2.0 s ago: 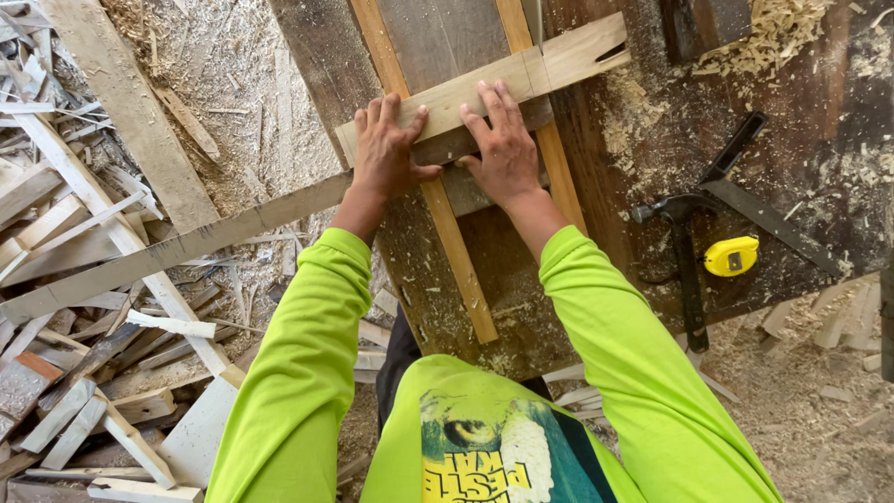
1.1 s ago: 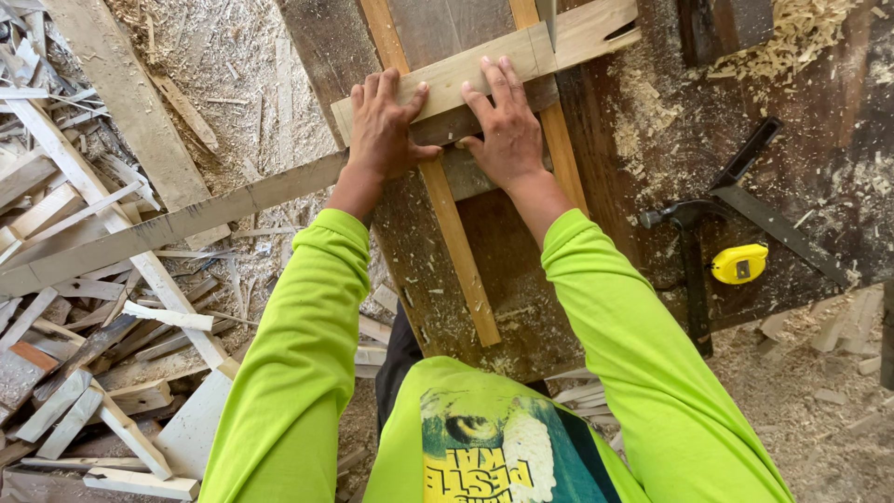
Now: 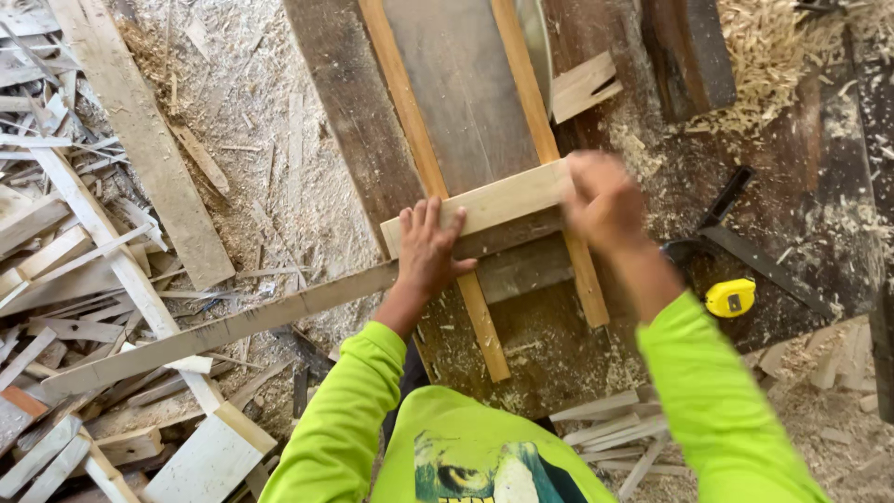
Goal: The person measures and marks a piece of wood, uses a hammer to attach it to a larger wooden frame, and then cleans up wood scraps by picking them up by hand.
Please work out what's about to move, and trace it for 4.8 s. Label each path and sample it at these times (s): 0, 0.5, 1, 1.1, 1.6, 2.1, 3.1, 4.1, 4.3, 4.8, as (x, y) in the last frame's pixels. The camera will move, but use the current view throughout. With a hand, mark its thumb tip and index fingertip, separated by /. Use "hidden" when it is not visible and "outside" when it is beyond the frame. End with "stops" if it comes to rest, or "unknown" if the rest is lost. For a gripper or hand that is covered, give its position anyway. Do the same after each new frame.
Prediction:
short pale wooden board: (479, 207) (474, 201) (478, 221) (475, 212) (456, 209) (456, 196) (455, 196) (448, 207) (451, 208) (456, 208)
small split wood offcut: (585, 87) (589, 115) hidden hidden hidden hidden hidden hidden hidden hidden
left hand: (473, 263)/(460, 205) (467, 262)/(455, 202) (464, 279)/(455, 218) (457, 273)/(449, 217) (454, 266)/(440, 213) (447, 252)/(436, 196) (448, 251)/(435, 195) (441, 260)/(424, 205) (442, 257)/(426, 205) (439, 217)/(427, 213)
right hand: (560, 189)/(564, 165) (607, 158)/(629, 126) (506, 328)/(511, 269) (484, 369)/(481, 297) (663, 292)/(672, 287) (668, 300)/(679, 306) (602, 426)/(600, 432) (556, 424)/(556, 424) (563, 425)/(565, 425) (564, 419)/(569, 413)

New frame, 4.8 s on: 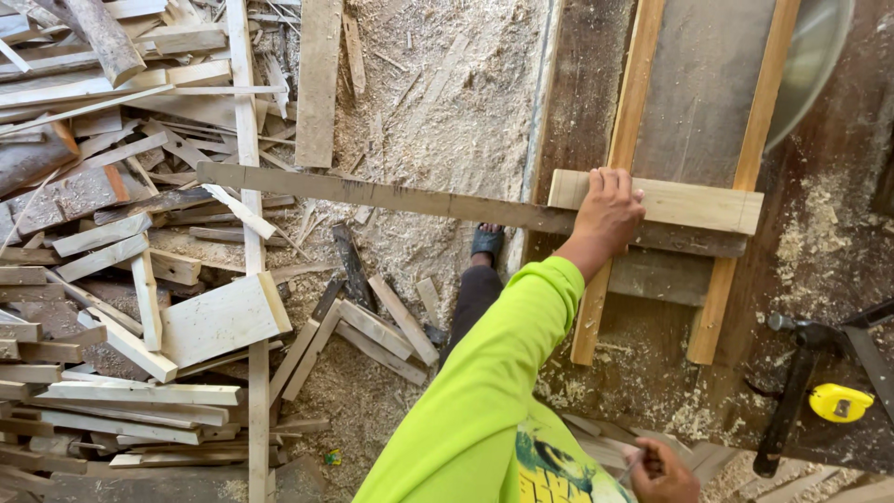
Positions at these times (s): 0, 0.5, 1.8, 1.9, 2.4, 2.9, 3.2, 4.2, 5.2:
wooden saw sled with long fence: (666, 236) (666, 236) (666, 236) (666, 236) (663, 242) (660, 238) (662, 238) (662, 234) (687, 224)
white pen: hidden hidden (654, 380) (703, 398) (601, 246) (592, 237) (593, 237) (596, 237) (657, 354)
left hand: (639, 203)/(624, 195) (637, 201)/(622, 190) (645, 228)/(638, 169) (648, 216)/(639, 166) (509, 211)/(489, 204) (513, 211)/(493, 209) (512, 211)/(493, 211) (515, 210)/(495, 210) (529, 184)/(515, 196)
right hand: (643, 448)/(647, 446) (554, 278)/(564, 264) (661, 364)/(666, 353) (672, 346)/(662, 341) (573, 227)/(572, 227) (566, 219)/(566, 220) (566, 220)/(565, 224) (565, 221)/(565, 224) (625, 321)/(624, 314)

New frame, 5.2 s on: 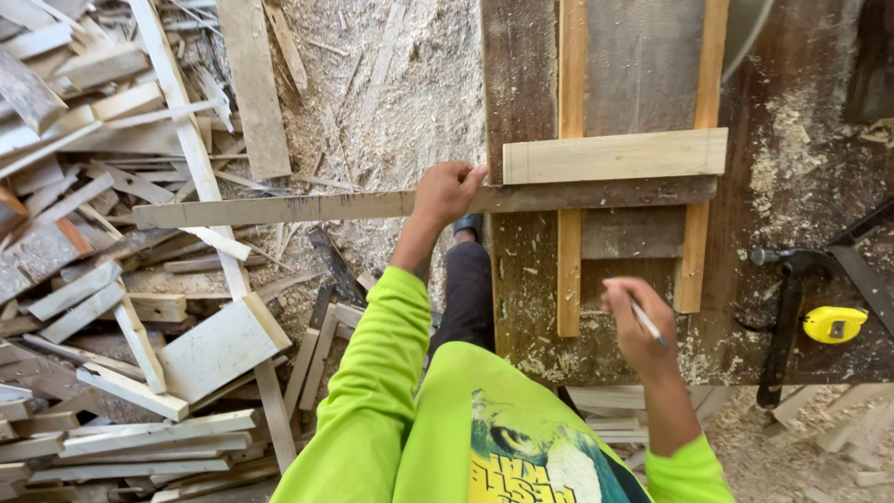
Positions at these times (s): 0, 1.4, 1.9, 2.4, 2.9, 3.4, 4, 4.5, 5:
short pale wooden board: (615, 156) (571, 334) (563, 313) (600, 331) (583, 373) stops
black claw hammer: (791, 314) (791, 314) (791, 314) (804, 282) outside outside outside (650, 329) (578, 137)
left hand: (486, 166)/(474, 179) (465, 307)/(477, 313) (479, 295)/(487, 298) (550, 336)/(526, 336) (752, 304)/(743, 303) (739, 318)/(731, 313) (768, 320)/(769, 314) (493, 184)/(491, 186) (495, 199)/(492, 203)
right hand: (608, 294)/(607, 285) (577, 430)/(579, 432) (733, 379)/(737, 372) (762, 317)/(782, 318) (772, 488)/(764, 495) (748, 485)/(744, 501) (745, 487)/(735, 497) (622, 333)/(627, 335) (581, 185)/(593, 180)

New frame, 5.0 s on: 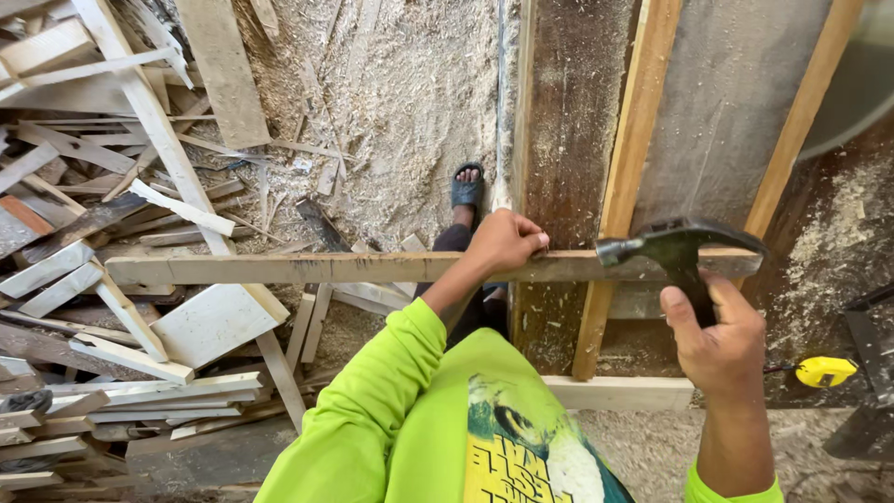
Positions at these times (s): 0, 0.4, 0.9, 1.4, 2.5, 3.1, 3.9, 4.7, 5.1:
black claw hammer: (691, 286) (652, 188) (634, 174) (639, 170) (645, 206) (648, 226) (659, 219) (654, 197) (638, 203)
right hand: (667, 288)/(677, 274) (650, 218)/(654, 186) (619, 206)/(619, 180) (606, 198)/(604, 178) (611, 240)/(644, 245) (602, 257)/(640, 262) (604, 246)/(638, 245) (600, 251)/(634, 254) (600, 260)/(630, 266)

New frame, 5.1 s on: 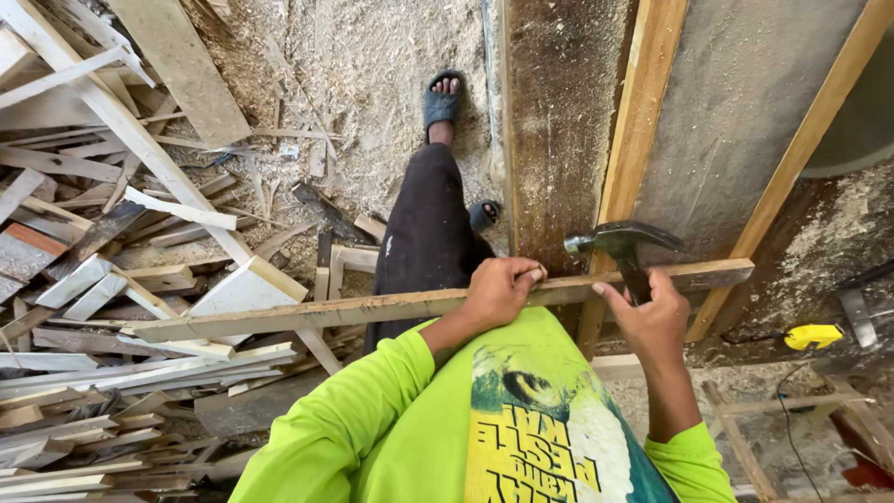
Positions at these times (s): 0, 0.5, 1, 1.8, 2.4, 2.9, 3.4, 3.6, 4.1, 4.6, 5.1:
wooden saw sled with long fence: (670, 277) (670, 277) (670, 277) (670, 277) (659, 271) (659, 271) (662, 257) (651, 261) (658, 246) (665, 234) (716, 256)
black claw hammer: (633, 274) (639, 276) (639, 270) (643, 248) (663, 246) (654, 260) (658, 260) (697, 244) (609, 337) (618, 333) outside
left hand: (538, 272)/(542, 270) (542, 270)/(544, 266) (539, 271)/(543, 266) (537, 272)/(535, 265) (513, 296)/(478, 291) (515, 294)/(481, 289) (513, 292)/(480, 283) (510, 289)/(476, 281) (496, 265)/(461, 254) (502, 260)/(461, 256) (553, 303)/(521, 267)
right hand: (600, 286)/(630, 291) (615, 280)/(635, 277) (621, 273)/(628, 236) (607, 251)/(609, 223) (609, 232)/(610, 201) (606, 235)/(602, 212) (611, 254)/(613, 227) (670, 247)/(690, 211) (604, 299)/(595, 293) (610, 297)/(601, 284) outside

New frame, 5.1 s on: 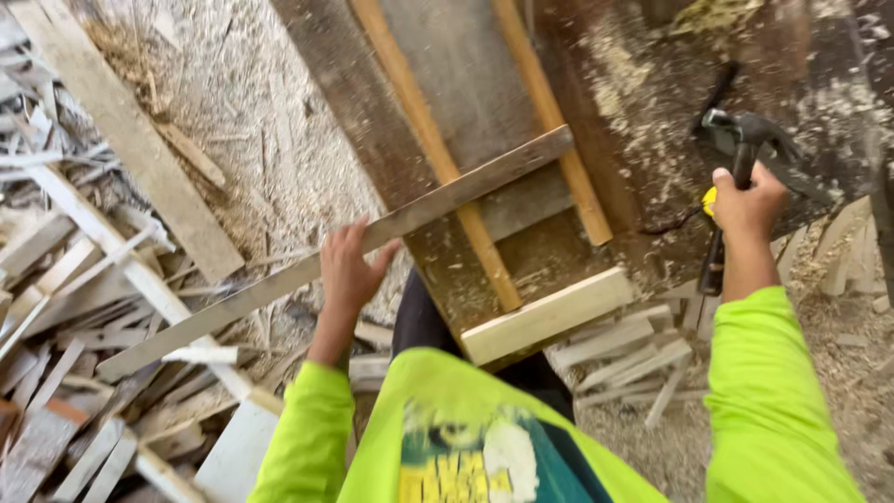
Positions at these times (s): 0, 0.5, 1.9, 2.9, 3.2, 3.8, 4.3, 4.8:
short pale wooden board: (548, 316) (551, 313) (483, 148) (487, 151) (487, 152) (500, 147) (505, 149) (483, 149)
wooden saw sled with long fence: (503, 169) (493, 174) (493, 174) (483, 187) (481, 187) (485, 185) (488, 187) (475, 183)
black claw hammer: (732, 196) (731, 157) stops
left hand: (403, 252)/(373, 234) (578, 334)/(565, 282) (400, 188)/(393, 172) (382, 234)/(375, 238) (384, 234)/(377, 236) (381, 217)/(380, 224) (391, 248)/(366, 247) (390, 246)/(366, 251)
right hand: (713, 170)/(721, 171) (775, 145)/(786, 130) (565, 114)/(564, 110) (559, 115)/(559, 112) (558, 114)/(559, 113) (574, 112)/(575, 104) (570, 109)/(572, 101) (562, 110)/(563, 102)

